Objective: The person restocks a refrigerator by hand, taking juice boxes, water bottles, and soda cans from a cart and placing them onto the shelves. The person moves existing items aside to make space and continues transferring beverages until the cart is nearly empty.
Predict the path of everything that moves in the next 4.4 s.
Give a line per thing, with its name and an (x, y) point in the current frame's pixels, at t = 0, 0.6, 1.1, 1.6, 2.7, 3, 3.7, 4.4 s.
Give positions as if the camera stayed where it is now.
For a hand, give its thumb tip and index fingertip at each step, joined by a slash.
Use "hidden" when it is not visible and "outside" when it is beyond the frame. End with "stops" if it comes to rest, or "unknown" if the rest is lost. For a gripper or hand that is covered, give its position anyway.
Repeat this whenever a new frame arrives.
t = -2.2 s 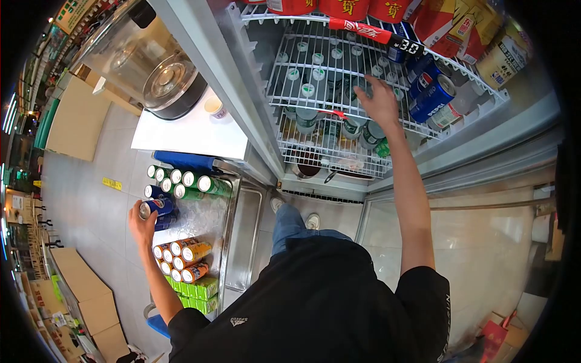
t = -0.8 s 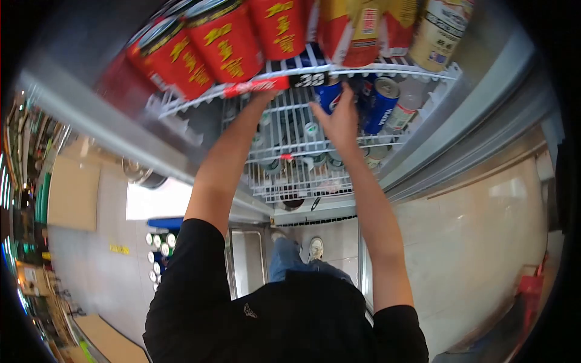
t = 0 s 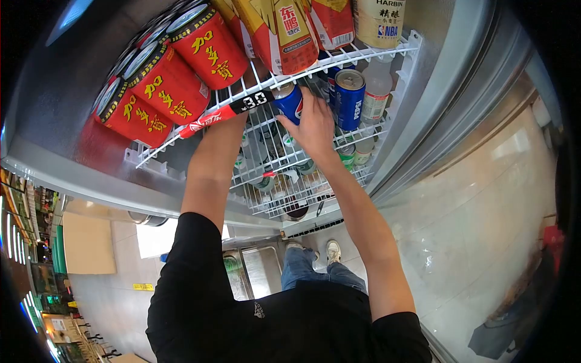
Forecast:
blue Pepsi can: (290, 103) (294, 85) (306, 87) hidden hidden hidden hidden hidden
blue Pepsi can: hidden hidden hidden hidden (188, 308) (187, 310) (285, 133) (300, 106)
left hand: (262, 58)/(248, 53) (255, 58)/(254, 53) (311, 73)/(297, 61) (274, 156)/(273, 132) (192, 306)/(181, 313) (188, 309)/(177, 312) (205, 264)/(185, 250) (184, 309)/(168, 312)
right hand: (282, 118)/(304, 88) (284, 87)/(308, 72) (286, 137)/(303, 106) (293, 149)/(291, 133) (283, 148)/(283, 136) (281, 156)/(278, 142) (259, 160)/(290, 124) (290, 134)/(306, 109)

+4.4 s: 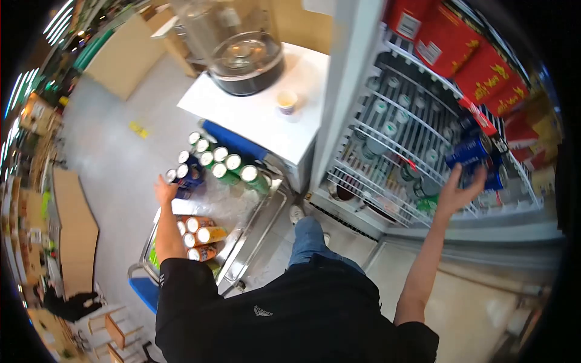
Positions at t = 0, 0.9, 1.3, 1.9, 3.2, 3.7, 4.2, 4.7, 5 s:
blue Pepsi can: (178, 191) (186, 186) (382, 209) (481, 153) stops
blue Pepsi can: (190, 173) (190, 173) (190, 173) (190, 173) (182, 179) (422, 191) (484, 184) (481, 175) (481, 166)
left hand: (175, 184)/(157, 174) (179, 191)/(163, 179) (382, 220)/(389, 183) (285, 191)/(282, 179) (178, 174)/(159, 167) (418, 200)/(420, 158) (485, 195)/(490, 159) (471, 195)/(471, 147) (472, 184)/(469, 141)
right hand: (454, 161)/(477, 162) (431, 171)/(438, 160) (376, 220)/(398, 186) (467, 143)/(494, 152) (448, 156)/(450, 152) (405, 208)/(441, 176) (465, 186)/(488, 186) (466, 195)/(497, 194) (472, 193)/(498, 193)

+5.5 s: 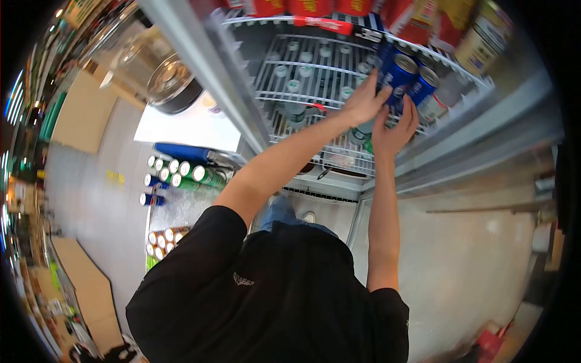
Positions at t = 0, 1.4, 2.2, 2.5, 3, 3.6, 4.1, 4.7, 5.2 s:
blue Pepsi can: (152, 200) (139, 197) (323, 66) (345, 35) (349, 38) (347, 34) hidden hidden hidden
blue Pepsi can: (156, 181) (156, 181) (156, 181) (156, 181) (155, 182) (158, 185) (145, 199) (141, 208) (147, 211)
left hand: (390, 90)/(372, 68) (138, 197)/(125, 192) (250, 124)/(227, 90) (177, 157)/(173, 150) (159, 187)/(145, 180) (158, 177)/(145, 175) (139, 193)/(130, 193) (132, 208)/(122, 203) (136, 213)/(123, 203)
right hand: (387, 109)/(406, 97) (294, 159)/(292, 153) (317, 81)/(331, 52) (329, 35)/(345, 35) (341, 24)/(352, 17) (327, 45)/(335, 31) (337, 29)/(343, 22) (338, 31)/(346, 25) (340, 35)/(348, 30)

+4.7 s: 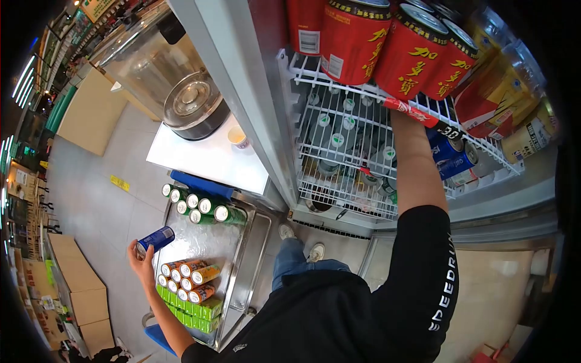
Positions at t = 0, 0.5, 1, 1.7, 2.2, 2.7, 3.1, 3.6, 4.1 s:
blue Pepsi can: (155, 241) (165, 249) (204, 230) (408, 141) (409, 115) hidden hidden hidden hidden
left hand: (150, 247)/(138, 240) (157, 259)/(142, 246) (191, 253)/(168, 223) (411, 142)/(409, 113) (420, 110)/(416, 87) (408, 95)/(402, 81) (363, 217)/(366, 206) (234, 219)/(213, 210) (240, 224)/(219, 214)
right hand: (383, 79)/(390, 72) (386, 85)/(392, 79) (373, 82)/(379, 76) (421, 206)/(426, 194) (412, 237)/(419, 227) (400, 257)/(406, 249) (372, 244)/(374, 234) (326, 244)/(324, 234) (327, 248)/(325, 237)

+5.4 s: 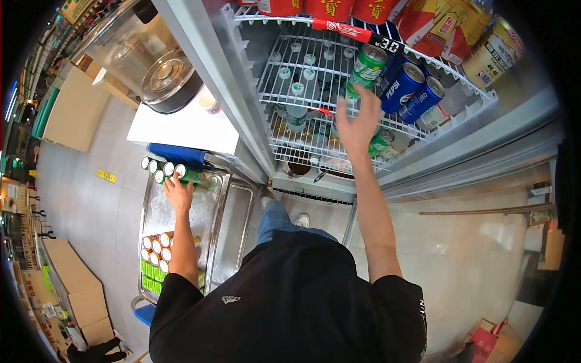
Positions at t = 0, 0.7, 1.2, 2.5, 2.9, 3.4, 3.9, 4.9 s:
green soda can: (365, 73) (373, 59) (373, 58) (373, 58) hidden hidden hidden hidden
green soda can: (189, 174) (189, 174) (190, 174) (307, 108) (372, 67) (366, 72) (376, 63) hidden
green soda can: (175, 184) (175, 184) (175, 184) (175, 184) (176, 183) (181, 183) (186, 182) (384, 73)
left hand: (189, 183)/(174, 172) (190, 178)/(172, 167) (191, 176)/(175, 167) (248, 160)/(222, 125) (180, 180)/(162, 177) (185, 181)/(167, 180) (184, 186)/(168, 180) (397, 80)/(377, 52)
right hand: (339, 102)/(360, 83) (339, 78)/(352, 67) (330, 99)/(336, 88) (302, 128)/(322, 91) (344, 74)/(377, 69) (324, 102)/(338, 84) (343, 83)/(354, 74) (353, 104)/(366, 90)

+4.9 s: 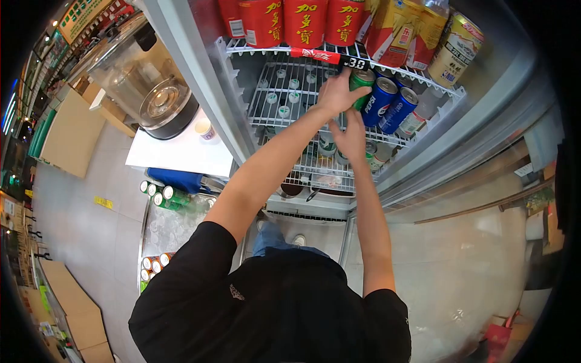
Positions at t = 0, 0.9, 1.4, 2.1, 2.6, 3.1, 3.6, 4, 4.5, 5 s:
green soda can: (166, 202) (161, 197) (185, 190) (359, 101) stops
green soda can: (176, 195) (176, 195) (176, 195) (176, 195) (176, 195) (162, 199) (177, 180) (288, 90) hidden hidden
left hand: (371, 93)/(351, 71) (180, 194)/(162, 188) (188, 190)/(169, 181) (367, 111)/(355, 78) (282, 151)/(278, 141) (164, 195)/(147, 196) (174, 188)/(155, 179) (292, 98)/(271, 73) (323, 64)/(315, 55) (321, 86)/(316, 75)
right hand: (333, 120)/(344, 107) (332, 117)/(332, 113) (331, 116)/(332, 113) (347, 133)/(355, 126) (347, 135)/(352, 127) (330, 165)/(335, 153) (312, 169)/(317, 155) (333, 178)/(341, 163) (358, 200)/(370, 187) (339, 194)/(346, 181)

